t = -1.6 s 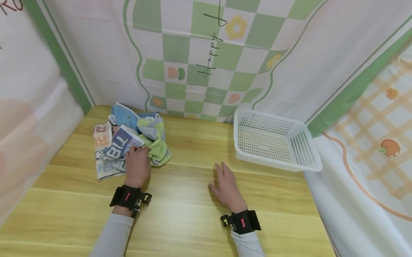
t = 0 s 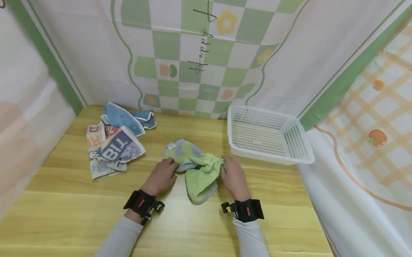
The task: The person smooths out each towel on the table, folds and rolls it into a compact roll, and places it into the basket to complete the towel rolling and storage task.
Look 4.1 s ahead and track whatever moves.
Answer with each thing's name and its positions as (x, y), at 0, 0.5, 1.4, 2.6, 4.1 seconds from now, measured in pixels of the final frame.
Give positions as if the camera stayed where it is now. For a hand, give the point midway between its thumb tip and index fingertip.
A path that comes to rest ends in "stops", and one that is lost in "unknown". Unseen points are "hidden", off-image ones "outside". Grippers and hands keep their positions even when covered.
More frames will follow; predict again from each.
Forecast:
green and grey towel: (196, 168) (193, 173) (194, 162) (197, 169) (193, 177)
left hand: (183, 170) (178, 175) (167, 163) (160, 164) (158, 187)
right hand: (228, 162) (207, 182) (241, 171) (231, 181) (252, 188)

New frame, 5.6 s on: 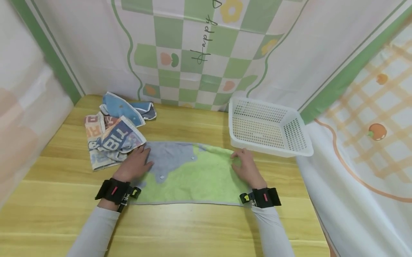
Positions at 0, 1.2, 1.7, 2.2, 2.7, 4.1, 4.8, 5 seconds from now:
green and grey towel: (190, 173) (189, 174) (189, 173) (189, 169) (189, 169) (189, 173) (197, 153) (196, 155)
right hand: (240, 162) (240, 156) (241, 154) (241, 152) (241, 150) (253, 152) (264, 140) (257, 153)

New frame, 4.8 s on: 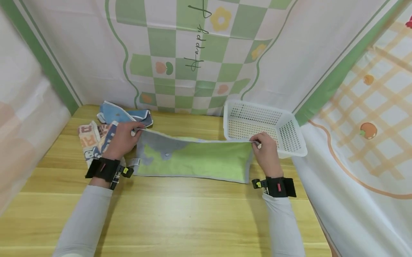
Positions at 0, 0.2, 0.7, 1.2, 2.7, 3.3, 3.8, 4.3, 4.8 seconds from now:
green and grey towel: (193, 158) (193, 160) (193, 163) (193, 165) (192, 170) (193, 169) (197, 164) (209, 165) (215, 167)
left hand: (150, 131) (151, 145) (146, 160) (147, 171) (148, 186) (159, 164) (167, 155) (178, 158) (183, 161)
right hand: (259, 143) (253, 156) (255, 169) (253, 177) (250, 185) (240, 170) (245, 169) (257, 171) (272, 167)

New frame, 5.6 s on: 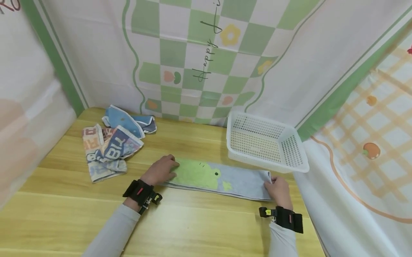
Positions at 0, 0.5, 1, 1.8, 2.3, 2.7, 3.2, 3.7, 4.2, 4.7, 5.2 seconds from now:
green and grey towel: (216, 178) (222, 181) (218, 180) (202, 177) (199, 173) (193, 170) (186, 175) (190, 178) (194, 175) (196, 170) (196, 165)
left hand: (184, 171) (192, 172) (202, 165) (205, 168) (198, 167) (183, 159) (167, 169) (179, 171) (194, 176) (198, 165) (198, 173)
right hand: (277, 187) (282, 172) (256, 156) (203, 166) (202, 171) (211, 171) (209, 178) (213, 181) (214, 188) (210, 199) (207, 192)

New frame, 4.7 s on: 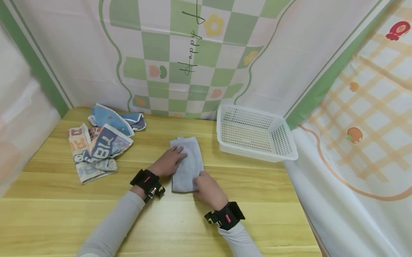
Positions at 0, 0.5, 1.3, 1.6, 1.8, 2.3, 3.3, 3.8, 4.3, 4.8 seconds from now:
green and grey towel: (187, 164) (187, 159) (185, 154) (186, 153) (184, 151) (184, 149) (186, 151) (189, 157) (188, 156) (190, 160)
left hand: (189, 159) (190, 167) (191, 175) (190, 172) (189, 169) (188, 166) (189, 165) (187, 171) (192, 163) (195, 165)
right hand: (203, 192) (200, 185) (200, 175) (200, 173) (199, 169) (199, 169) (197, 169) (196, 167) (198, 166) (199, 163)

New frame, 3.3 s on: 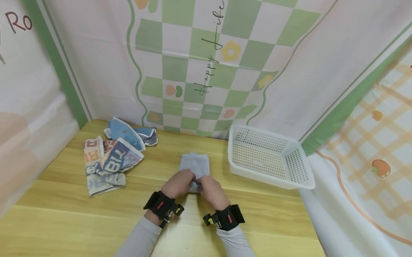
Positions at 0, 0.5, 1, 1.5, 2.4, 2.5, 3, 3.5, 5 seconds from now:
green and grey towel: (195, 171) (198, 177) (197, 176) (199, 180) (197, 187) (197, 187) (197, 185) (194, 189) (210, 170)
left hand: (197, 186) (195, 193) (201, 184) (203, 186) (204, 186) (203, 185) (203, 181) (203, 187) (217, 172)
right hand: (205, 190) (204, 188) (207, 188) (208, 185) (206, 185) (206, 184) (203, 184) (205, 182) (221, 177)

